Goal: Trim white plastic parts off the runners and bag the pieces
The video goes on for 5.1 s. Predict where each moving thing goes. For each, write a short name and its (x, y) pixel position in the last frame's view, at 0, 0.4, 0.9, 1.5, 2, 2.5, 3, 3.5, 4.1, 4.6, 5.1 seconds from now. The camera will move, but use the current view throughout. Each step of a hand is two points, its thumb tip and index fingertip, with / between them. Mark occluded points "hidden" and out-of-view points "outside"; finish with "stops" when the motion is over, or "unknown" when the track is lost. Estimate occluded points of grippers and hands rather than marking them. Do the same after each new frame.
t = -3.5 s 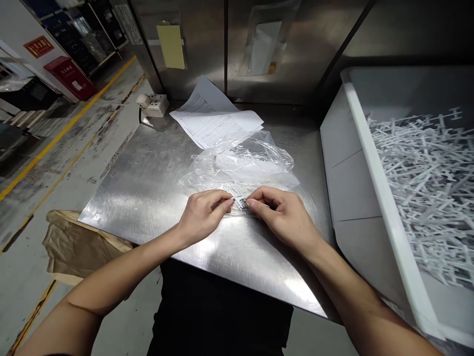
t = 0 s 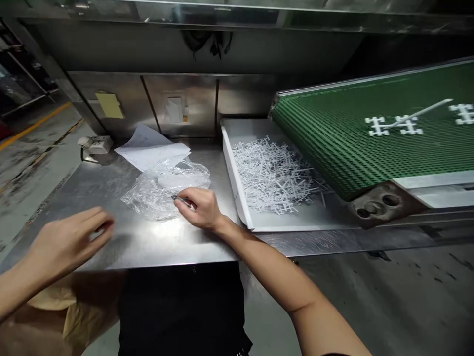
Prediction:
small black-handled cutters: (182, 202) (201, 185) (195, 191) (196, 185) (187, 188) (190, 190) (188, 195) (187, 197) stops
white plastic runner: (396, 125) (396, 125) (338, 126) (256, 129) (174, 201) (182, 202) (183, 205) stops
right hand: (181, 197)/(183, 201) (197, 187)/(195, 187) (186, 188)/(190, 191) (188, 184)/(190, 184) (188, 189)/(188, 191) (189, 192)/(188, 193) (187, 196)/(185, 197) (186, 197)/(185, 200) (187, 196)/(189, 205) (185, 198)/(184, 201) (183, 200)/(183, 205)

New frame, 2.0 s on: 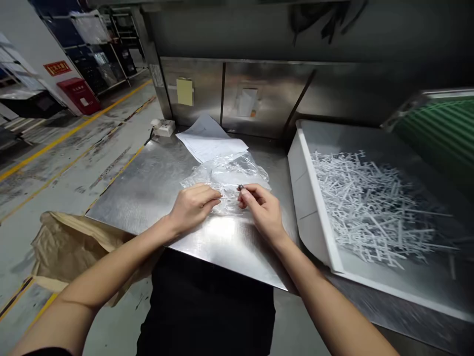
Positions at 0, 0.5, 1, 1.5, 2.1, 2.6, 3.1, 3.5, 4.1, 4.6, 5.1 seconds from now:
small black-handled cutters: (241, 188) (242, 191) (239, 195) stops
white plastic runner: (224, 198) (230, 201) (230, 204) (233, 207) (233, 207) (231, 206) (231, 207) (231, 207) (234, 209) (227, 197) (226, 197)
left hand: (219, 197)/(221, 199) (225, 199)/(226, 203) (226, 202)/(226, 207) (230, 205)/(228, 209) (232, 207)/(228, 211) (232, 206)/(229, 211) (230, 205)/(226, 212) (227, 205)/(223, 214) (230, 207)/(227, 213) (224, 195)/(223, 198) (224, 195)/(222, 199)
right hand: (243, 190)/(240, 192) (240, 193)/(238, 193) (238, 197)/(235, 197) (236, 197)/(234, 200) stops

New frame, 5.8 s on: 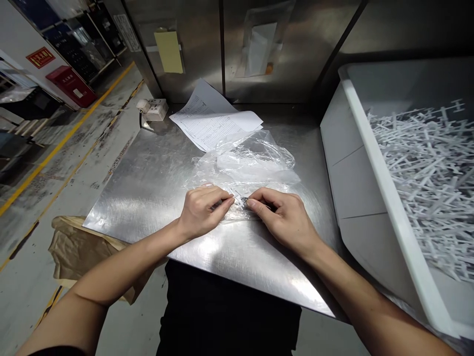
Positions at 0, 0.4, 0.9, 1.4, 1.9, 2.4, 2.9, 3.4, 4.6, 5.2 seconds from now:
white plastic runner: (238, 199) (236, 200) (236, 201) (237, 203) (241, 204) (243, 207) stops
left hand: (234, 198)/(233, 202) (233, 197)/(232, 202) (233, 197)/(230, 203) (233, 201)/(231, 207) (236, 205)/(236, 208) (239, 210)/(242, 212) (242, 213)/(242, 217) stops

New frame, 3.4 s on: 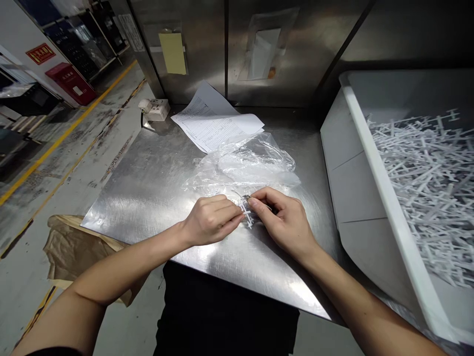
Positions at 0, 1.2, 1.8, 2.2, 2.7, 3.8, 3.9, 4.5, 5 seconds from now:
white plastic runner: (246, 212) (244, 213) (246, 213) (238, 207) (233, 198) (240, 202) stops
left hand: (244, 214)/(242, 218) (242, 213)/(239, 219) (242, 214)/(241, 219) (234, 205)/(241, 207) (229, 198)/(230, 209) (236, 201)/(235, 205) stops
right hand: (250, 199)/(251, 207) (246, 206)/(246, 212) (246, 201)/(248, 210) (255, 198)/(253, 201) (254, 201)/(251, 203) (248, 202)/(250, 212) (250, 202)/(251, 208) (246, 208)/(246, 213) (249, 200)/(250, 209)

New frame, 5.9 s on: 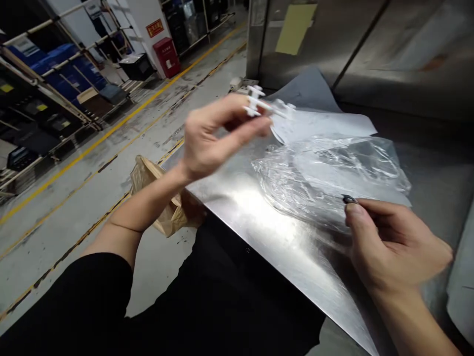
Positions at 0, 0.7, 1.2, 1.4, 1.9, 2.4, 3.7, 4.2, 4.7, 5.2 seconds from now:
small black-handled cutters: (350, 201) (334, 201) (328, 204) (330, 207) (358, 207) (341, 195) (361, 191) (351, 191) (346, 199) (341, 203)
white plastic runner: hidden hidden hidden hidden hidden hidden (421, 255) (358, 212) (340, 200) (340, 198)
left hand: (267, 119)/(260, 118) (159, 166)/(160, 166) (186, 155)/(186, 159) (187, 156)/(187, 160) (291, 184)/(281, 187) unknown
right hand: (349, 205)/(350, 202) (330, 208)/(336, 203) (330, 209)/(331, 205) (324, 208)/(326, 207) (348, 200)/(342, 205) (329, 187)/(332, 189) (367, 196)/(347, 190) (346, 194)/(345, 193) (339, 200)/(338, 196) (336, 203)/(332, 202)

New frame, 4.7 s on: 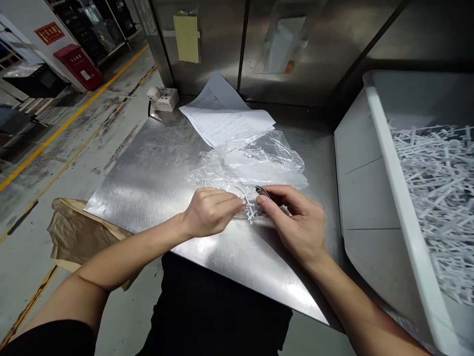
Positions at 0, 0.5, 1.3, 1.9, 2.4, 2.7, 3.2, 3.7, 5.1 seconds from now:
small black-handled cutters: (264, 193) (261, 197) (253, 200) (258, 201) (258, 206) (257, 206) (252, 200) (263, 192) (256, 202)
left hand: (243, 206)/(239, 211) (239, 203)/(241, 212) (251, 212)/(242, 217) (248, 211)/(242, 216) (245, 209)/(236, 218) (243, 208)/(236, 218) (249, 210)/(240, 217) (239, 200)/(239, 205) (239, 196)/(236, 206)
right hand: (259, 196)/(258, 192) (258, 199)/(255, 199) (253, 199)/(252, 207) (255, 202)/(254, 205) (253, 206)/(250, 210) (252, 206)/(251, 211) (253, 200)/(255, 210) (262, 194)/(262, 199) (255, 200)/(257, 210)

